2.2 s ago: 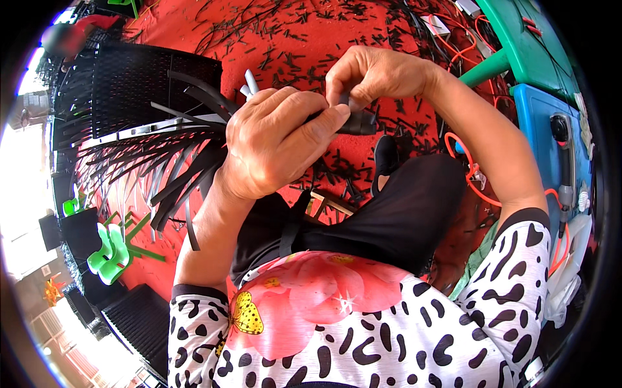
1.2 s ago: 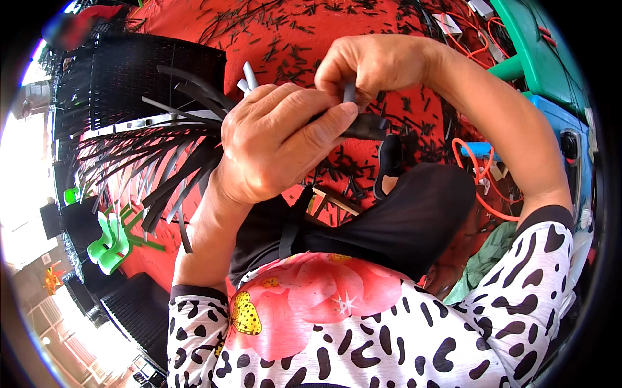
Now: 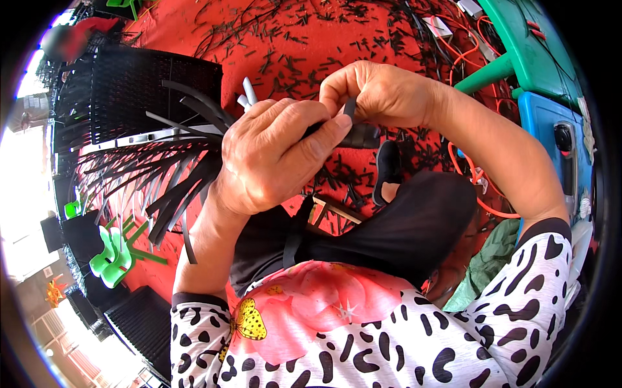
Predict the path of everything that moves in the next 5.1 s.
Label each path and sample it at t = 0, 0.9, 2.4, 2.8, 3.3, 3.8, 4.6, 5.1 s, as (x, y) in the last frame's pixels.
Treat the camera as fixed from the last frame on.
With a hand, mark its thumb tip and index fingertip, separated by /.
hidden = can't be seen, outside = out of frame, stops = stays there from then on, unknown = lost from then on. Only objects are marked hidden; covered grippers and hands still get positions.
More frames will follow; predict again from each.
black woven rattan panel with metal frame: (201, 141) (203, 142) (205, 137) (207, 132) (209, 128) (209, 123) (207, 126) (206, 128)
black plastic rattan strip: (350, 108) (353, 104) hidden hidden hidden (345, 91) (342, 96) hidden
left hand: (317, 151)/(342, 118) (320, 149)/(343, 116) (324, 147)/(343, 107) (325, 152)/(342, 107) (318, 136)/(341, 100) (321, 137)/(346, 98) (318, 138)/(343, 102) (325, 137)/(342, 101)
right hand: (348, 128)/(330, 122) (360, 122)/(347, 127) (347, 113)/(338, 110) (345, 124)/(344, 117) (347, 124)/(326, 118) (348, 112)/(328, 113) (353, 119)/(327, 117) (351, 113)/(323, 106)

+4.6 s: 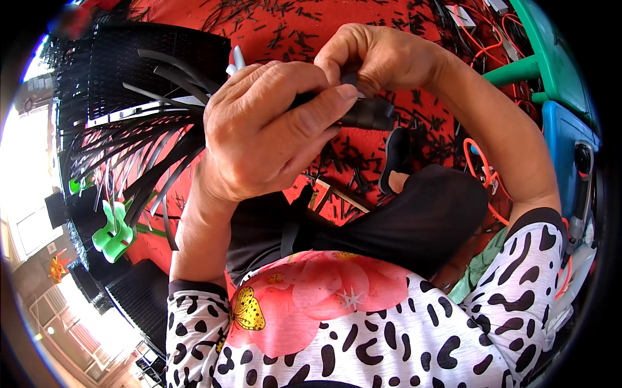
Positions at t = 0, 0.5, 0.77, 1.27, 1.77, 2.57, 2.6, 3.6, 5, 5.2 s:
black woven rattan panel with metal frame: (189, 113) (188, 115) (189, 119) (183, 138) (186, 144) (201, 170) (202, 170) (194, 206) (198, 184) (197, 180)
black plastic rattan strip: (350, 80) hidden hidden hidden (329, 216) hidden hidden hidden (343, 214) (347, 167)
left hand: (319, 127)/(350, 88) (327, 126)/(348, 87) (327, 126)/(347, 89) (336, 133)/(345, 107) (332, 157)/(350, 136) (331, 194)/(341, 174) (332, 194)/(341, 175) (315, 218)/(373, 174) (334, 214)/(315, 201) (334, 209)/(313, 196)
right hand: (361, 108)/(331, 103) (360, 100)/(328, 90) (357, 91)/(321, 78) (345, 151)/(355, 120) (332, 227)/(336, 240) (342, 243)/(340, 236) (342, 244)/(340, 238) (318, 248)/(317, 250) (335, 218)/(345, 228) (337, 175)/(358, 182)

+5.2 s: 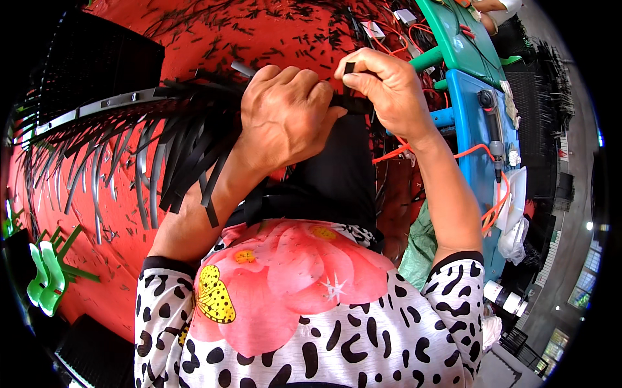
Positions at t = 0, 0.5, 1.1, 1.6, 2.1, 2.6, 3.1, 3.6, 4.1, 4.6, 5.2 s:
black woven rattan panel with metal frame: (199, 100) (206, 99) (214, 95) (221, 95) (228, 102) (224, 109) (218, 115) (208, 125) (200, 127) (202, 127) (208, 118)
black plastic rattan strip: (349, 70) (335, 69) (335, 74) (331, 89) (322, 126) (321, 136) (320, 131) (323, 130) (322, 128) hidden hidden
left hand: (333, 112)/(325, 93) (333, 112)/(331, 91) (329, 113)/(339, 88) (323, 131)/(333, 102) (315, 166)/(322, 137) (311, 173)/(322, 144) (311, 171)/(320, 141) (317, 166)/(324, 138) (321, 166)/(326, 139) (318, 165)/(318, 154) (321, 131)/(328, 112)
right hand: (343, 76)/(355, 80) (332, 79)/(343, 86) (356, 98)/(337, 92) (355, 108)/(333, 105) (355, 151)/(334, 129) (351, 157)/(334, 141) (335, 146)/(332, 145) (339, 143)/(345, 132) (337, 143)/(343, 138) (333, 148)/(339, 142) (349, 141)/(354, 109)

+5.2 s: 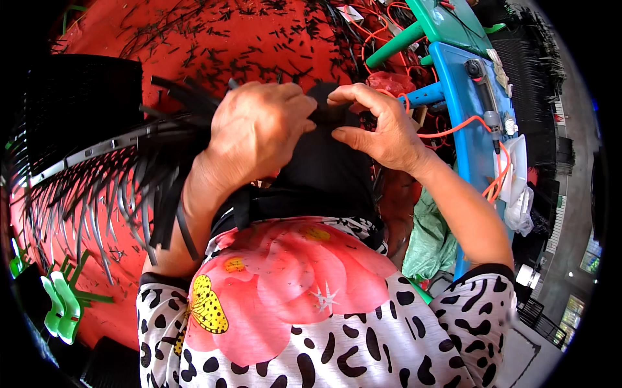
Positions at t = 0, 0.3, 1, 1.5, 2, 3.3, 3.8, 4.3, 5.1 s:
black woven rattan panel with metal frame: (185, 131) (179, 103) (173, 82) (154, 85) (171, 89) (194, 49) (208, 37) (274, 58) (214, 24)
left hand: (302, 126)/(307, 105) (302, 92)/(301, 73) (295, 71)/(300, 56) (294, 70)/(306, 59) (292, 66)/(310, 16) (337, 23)/outside (344, 14)/outside (336, 24)/outside (336, 37)/outside
right hand: (333, 133)/(334, 98) (322, 102)/(322, 69) (324, 79)/(317, 51) (318, 75)/(310, 53) (315, 69)/(313, 54) (319, 58)/(324, 35) (352, 32)/(377, 6) (370, 39)/(384, 23) (482, 96)/(488, 89)

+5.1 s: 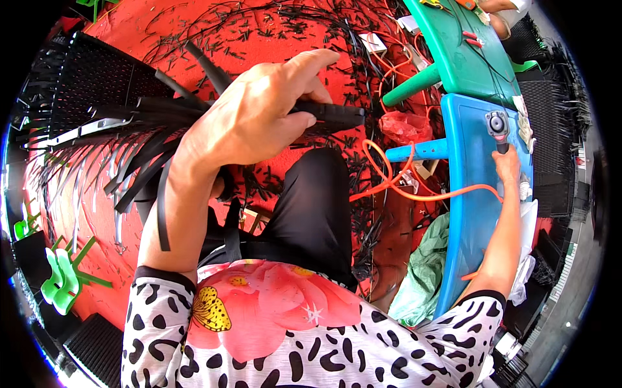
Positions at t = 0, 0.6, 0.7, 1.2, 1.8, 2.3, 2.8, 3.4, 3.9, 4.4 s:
black woven rattan panel with metal frame: (170, 118) (182, 136) (184, 136) (174, 137) (183, 152) (190, 150) (201, 144) (188, 139) (246, 168) (265, 160)
gray pneumatic staple gun: (500, 134) (552, 155) (532, 160) (477, 276) (388, 265) (381, 275) (379, 274) (467, 262) (493, 169) (494, 144)
left hand: (300, 117)/(336, 53) (312, 130)/(348, 84) (312, 132)/(348, 84) (307, 132)/(342, 86) (312, 139)/(346, 94) (314, 146)/(353, 101) (319, 136)/(345, 109) (315, 134)/(351, 95) (318, 126)/(319, 118) (295, 129)/(306, 123)
right hand: (496, 153)/(505, 145) (524, 161)/(524, 166) (512, 169)/(514, 173) (455, 311)/(466, 257) (378, 302)/(379, 292) (366, 302)/(374, 285) (361, 296)/(376, 261) (463, 275)/(465, 250) (477, 156)/(479, 166) (479, 137)/(490, 137)

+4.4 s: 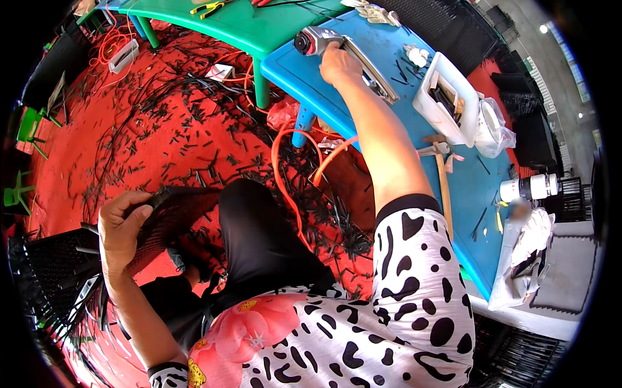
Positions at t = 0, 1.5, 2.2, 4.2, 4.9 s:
black woven rattan panel with metal frame: (146, 242) (138, 257) (111, 265) (150, 248) (156, 236)
gray pneumatic staple gun: (335, 53) (337, 74) stops
hammer with wooden handle: (443, 184) (485, 189) (192, 220) (434, 162) (449, 174)
left hand: (146, 210)/(150, 200) (157, 197)/(154, 174) (165, 212)/(142, 158) (151, 195)/(136, 162) (132, 187)/(120, 155)
right hand: (325, 62)/(338, 50) (482, 177)/(483, 171) (266, 266)/(243, 231) (440, 191)/(444, 171) (368, 235)/(367, 231)

